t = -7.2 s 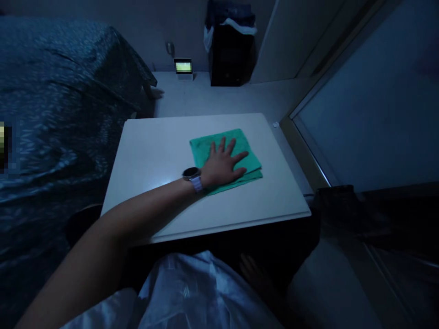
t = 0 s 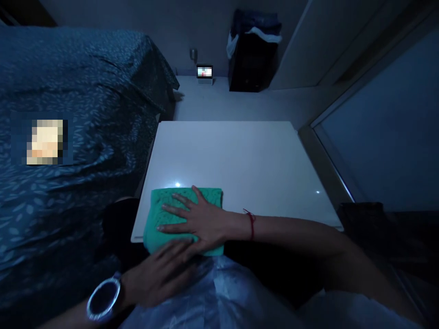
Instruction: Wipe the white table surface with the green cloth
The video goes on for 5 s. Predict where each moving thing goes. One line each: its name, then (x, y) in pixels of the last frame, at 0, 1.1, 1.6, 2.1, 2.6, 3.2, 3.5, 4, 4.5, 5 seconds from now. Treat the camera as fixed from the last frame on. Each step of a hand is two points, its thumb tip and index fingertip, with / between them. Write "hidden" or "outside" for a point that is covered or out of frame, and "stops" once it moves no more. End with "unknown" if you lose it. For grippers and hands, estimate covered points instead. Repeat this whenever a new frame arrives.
green cloth: (185, 221) (214, 133) (282, 134) (225, 143) (171, 166) (210, 138) (237, 130) (180, 193) (215, 153) (255, 142)
left hand: (176, 275)/(194, 271) (169, 287)/(178, 272) (171, 292)/(178, 271) (170, 294)/(179, 272) (171, 293)/(179, 271) stops
right hand: (182, 253)/(159, 228) (207, 123)/(204, 116) (281, 125)/(288, 119) (204, 142)/(213, 125) (156, 179)/(144, 162) (201, 141)/(192, 129) (225, 124)/(224, 113) (170, 211)/(153, 192) (201, 160)/(195, 143) (234, 141)/(239, 125)

